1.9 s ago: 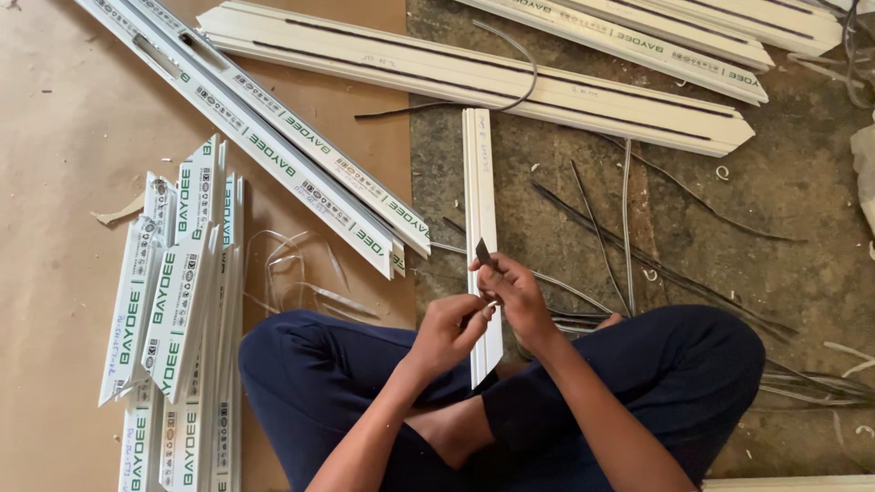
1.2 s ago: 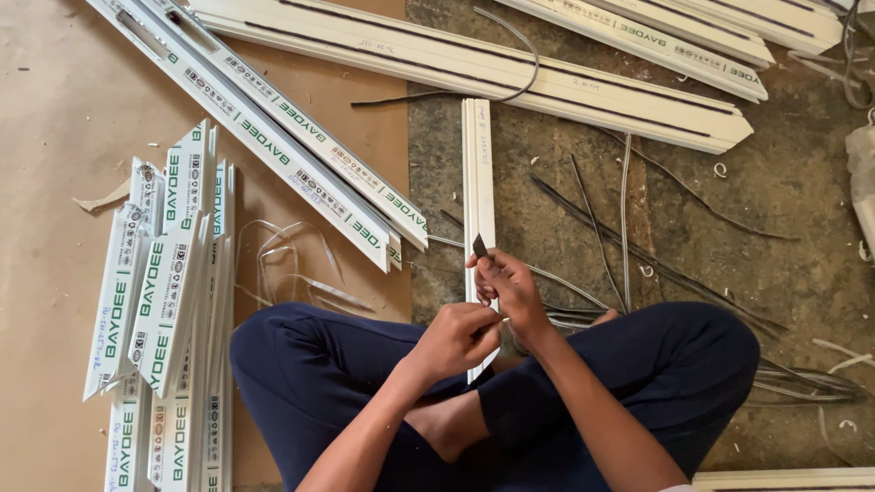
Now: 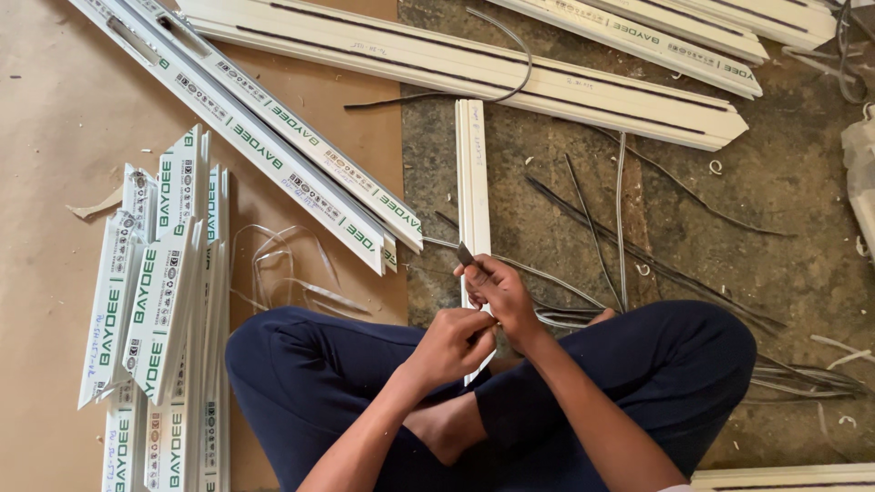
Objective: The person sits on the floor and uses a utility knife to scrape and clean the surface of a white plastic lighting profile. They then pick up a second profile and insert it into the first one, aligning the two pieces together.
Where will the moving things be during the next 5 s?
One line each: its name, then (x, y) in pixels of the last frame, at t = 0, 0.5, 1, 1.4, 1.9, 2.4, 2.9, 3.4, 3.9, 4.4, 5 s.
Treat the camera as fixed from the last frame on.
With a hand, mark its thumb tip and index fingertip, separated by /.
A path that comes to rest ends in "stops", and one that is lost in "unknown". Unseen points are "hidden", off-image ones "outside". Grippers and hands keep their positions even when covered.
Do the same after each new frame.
utility knife: (469, 261) (500, 238) (502, 241) (479, 259) (475, 282) (468, 286) (460, 285) (482, 277) (474, 284) stops
small thin pencil: (491, 325) (492, 323) (489, 315) (446, 287) (447, 293) (442, 294) (440, 287) (436, 280) (451, 284) stops
left hand: (489, 334)/(487, 332) (493, 326)/(488, 327) (488, 315)/(487, 318) (448, 273)/(461, 285) (448, 274)/(459, 288) (442, 277)/(450, 288) (437, 276)/(447, 290) (433, 276)/(443, 292) (451, 282)/(454, 287) stops
right hand: (469, 270)/(457, 276) (508, 243)/(491, 255) (512, 241)/(490, 254) (480, 262)/(470, 263) (461, 281)/(471, 271) (454, 286)/(462, 279) (452, 285)/(456, 279) (474, 280)/(479, 277) (465, 289)/(474, 283) stops

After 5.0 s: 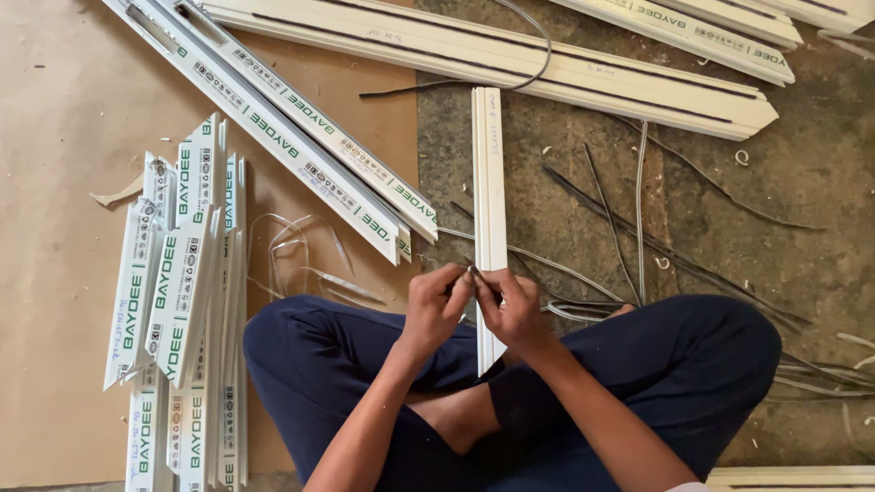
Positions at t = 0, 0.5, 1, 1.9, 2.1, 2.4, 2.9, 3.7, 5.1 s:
utility knife: (483, 280) (504, 249) (499, 264) (487, 238) (485, 238) (478, 245) (477, 248) (484, 236) (482, 236)
small thin pencil: (465, 282) (512, 315) (467, 279) (468, 273) (473, 264) (458, 265) (451, 265) (468, 274) (470, 262)
left hand: (465, 276)/(466, 279) (505, 325)/(507, 328) (465, 269)/(474, 282) (472, 258)/(478, 258) (480, 257)/(483, 262) (461, 247)/(471, 261) (449, 247)/(462, 260) (468, 258)/(477, 263) (467, 266)/(467, 258)
right hand: (475, 281)/(483, 278) (504, 262)/(506, 260) (494, 273)/(500, 264) (487, 252)/(490, 231) (484, 252)/(486, 232) (478, 258)/(479, 234) (478, 258)/(477, 234) (479, 259)/(470, 242) (471, 264)/(471, 246)

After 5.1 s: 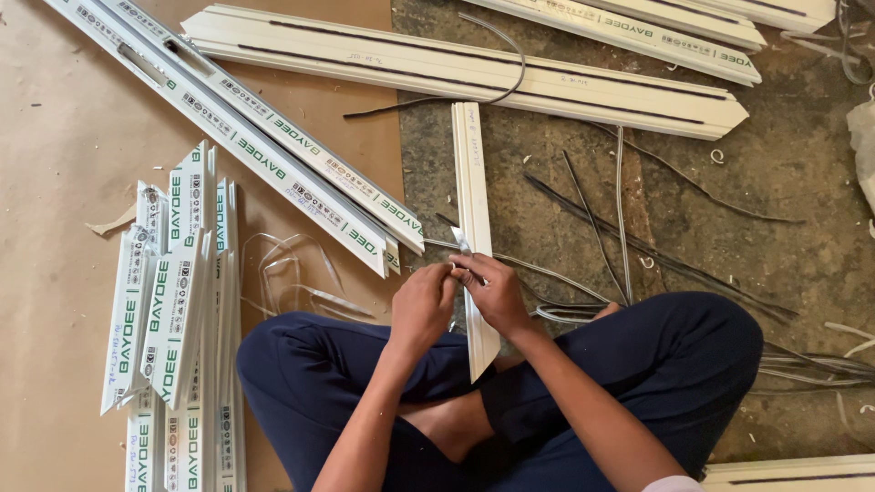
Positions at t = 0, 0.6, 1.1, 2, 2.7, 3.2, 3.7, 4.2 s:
utility knife: (462, 246) (465, 256) (466, 252) hidden (491, 237) (517, 223) hidden hidden
short plain white plastic profile: (474, 236) (474, 236) (474, 236) (474, 236) (475, 239) (507, 200) (556, 193) (507, 194)
left hand: (450, 276)/(450, 268) (440, 275)/(449, 267) (439, 277)/(450, 271) (444, 284)/(449, 278) (481, 286)/(460, 273) (487, 303)/(477, 270) (494, 308)/(494, 265) (476, 301)/(465, 261)
right hand: (453, 273)/(452, 256) (452, 276)/(453, 257) (453, 277)/(452, 256) (457, 276)/(453, 264) (482, 250)/(480, 250) (512, 226)/(500, 222) (546, 233)/(517, 226) (728, 110)/(724, 116)

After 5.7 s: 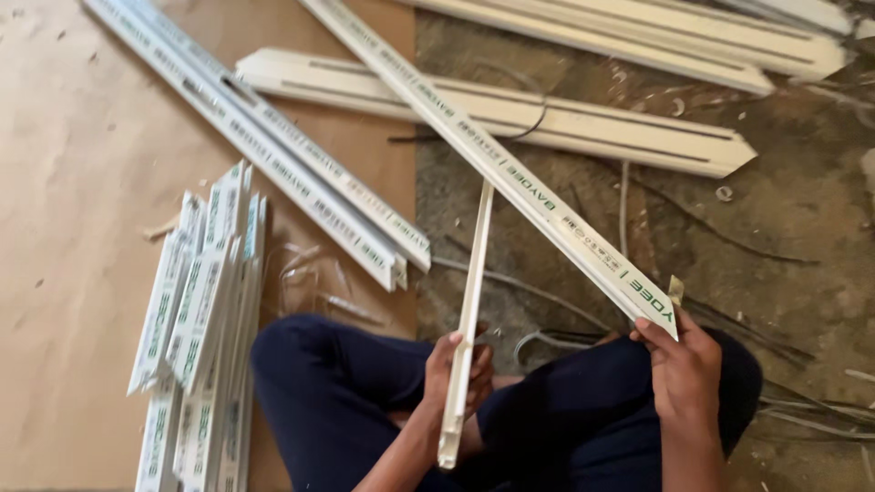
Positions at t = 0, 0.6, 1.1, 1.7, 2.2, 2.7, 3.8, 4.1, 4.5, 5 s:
utility knife: (675, 292) (619, 347) (623, 334) hidden hidden hidden hidden hidden hidden hidden
short plain white plastic profile: (468, 321) (498, 337) (479, 322) (466, 261) (492, 259) (488, 263) (500, 242) (501, 241) (500, 241) (493, 250)
long white profile with green BAYDEE film: (472, 144) (455, 190) (458, 199) (480, 221) (503, 223) (508, 214) (529, 213) (530, 216) (528, 216) (512, 214)
left hand: (456, 330)/(487, 326) (481, 359)/(514, 390) (487, 345)/(513, 343) (513, 311)/(535, 287) (524, 275)/(548, 250) (475, 260)/(493, 235) (523, 257)/(531, 241) (527, 259)/(535, 242) (524, 260)/(533, 246) (518, 277)/(528, 232)
right hand: (647, 321)/(647, 303) (597, 371)/(594, 343) (610, 369)/(599, 344) (632, 359)/(611, 329) (647, 339)/(606, 313) (646, 340)/(618, 314) (642, 322)/(611, 299) (643, 323)/(614, 301) (641, 325)/(612, 304) (620, 336)/(606, 305)

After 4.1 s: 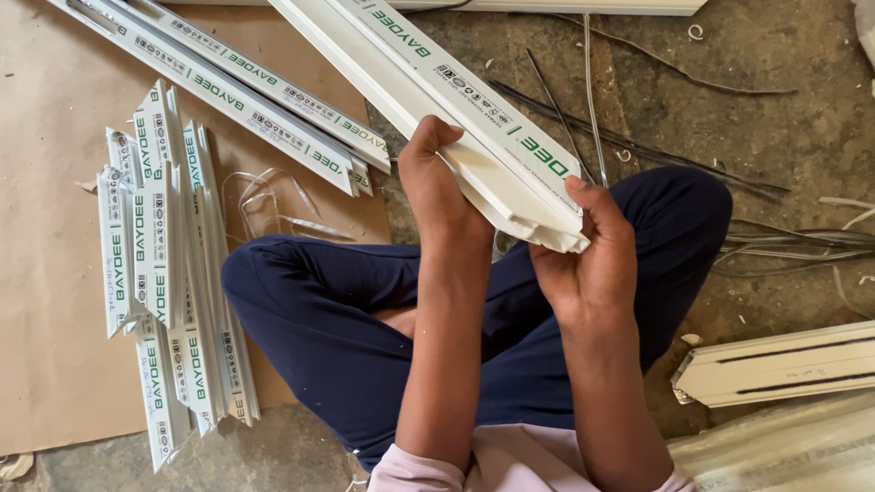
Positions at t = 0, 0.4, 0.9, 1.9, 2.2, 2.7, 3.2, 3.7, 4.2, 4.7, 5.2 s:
utility knife: hidden hidden hidden (541, 203) (544, 205) (536, 212) (485, 208) (435, 204) (415, 192) (394, 199) (386, 191)
short plain white plastic profile: (424, 116) (422, 116) (413, 127) (383, 146) (388, 153) (390, 173) (378, 168) (372, 182) (360, 187) (336, 189) (330, 192)
long white profile with green BAYDEE film: (440, 75) (438, 75) (429, 81) (412, 114) (414, 116) (420, 123) (394, 132) (368, 148) (356, 157) (335, 161) (327, 164)
left hand: (454, 132)/(463, 112) (451, 134)/(461, 117) (442, 151)/(455, 102) (403, 173)/(433, 112) (406, 173)/(436, 119) (409, 167)/(416, 162) (380, 170)/(401, 169) (381, 180)/(395, 177) (371, 182)/(376, 170) (335, 173)/(362, 157) (326, 175)/(358, 160)
right hand: (578, 180)/(552, 164) (577, 182)/(549, 167) (554, 197)/(545, 169) (497, 258)/(519, 192) (498, 252)/(521, 195) (501, 227)/(515, 193) (485, 212)/(467, 193) (447, 220)/(432, 226) (430, 233)/(416, 206) (395, 229)/(394, 195) (392, 230)/(384, 197)

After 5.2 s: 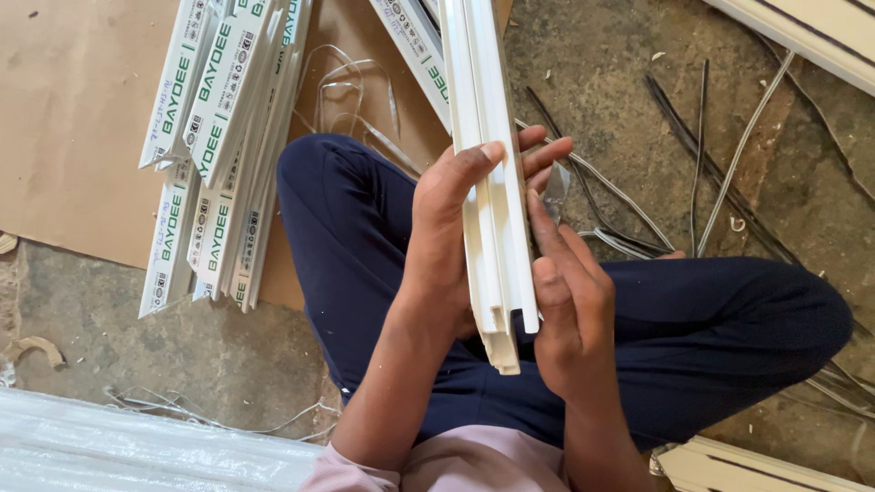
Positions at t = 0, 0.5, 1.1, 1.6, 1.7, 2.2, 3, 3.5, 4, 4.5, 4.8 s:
utility knife: (554, 198) (552, 202) (539, 253) (547, 211) (550, 207) (553, 205) (553, 212) stops
short plain white plastic profile: (470, 157) (467, 156) (459, 156) (459, 156) (458, 156) (447, 165) (445, 166) stops
left hand: (488, 144)/(515, 123) (485, 148)/(526, 127) (479, 153)/(526, 128) (478, 154)/(530, 132) (476, 154)/(527, 132) (458, 151)/(541, 121) (454, 155)/(537, 117) (454, 156)/(515, 107) (448, 158)/(510, 109) (450, 158)/(522, 116) (454, 164)/(533, 128)
right hand: (552, 265)/(535, 193) (545, 275)/(536, 191) (531, 298)/(533, 202) (535, 292)/(533, 202) (534, 291)/(533, 203) (533, 299)/(539, 200) (525, 300)/(540, 202) (526, 298)/(540, 202) (519, 301)/(533, 203) (518, 303)/(534, 204) (511, 317)/(535, 209)

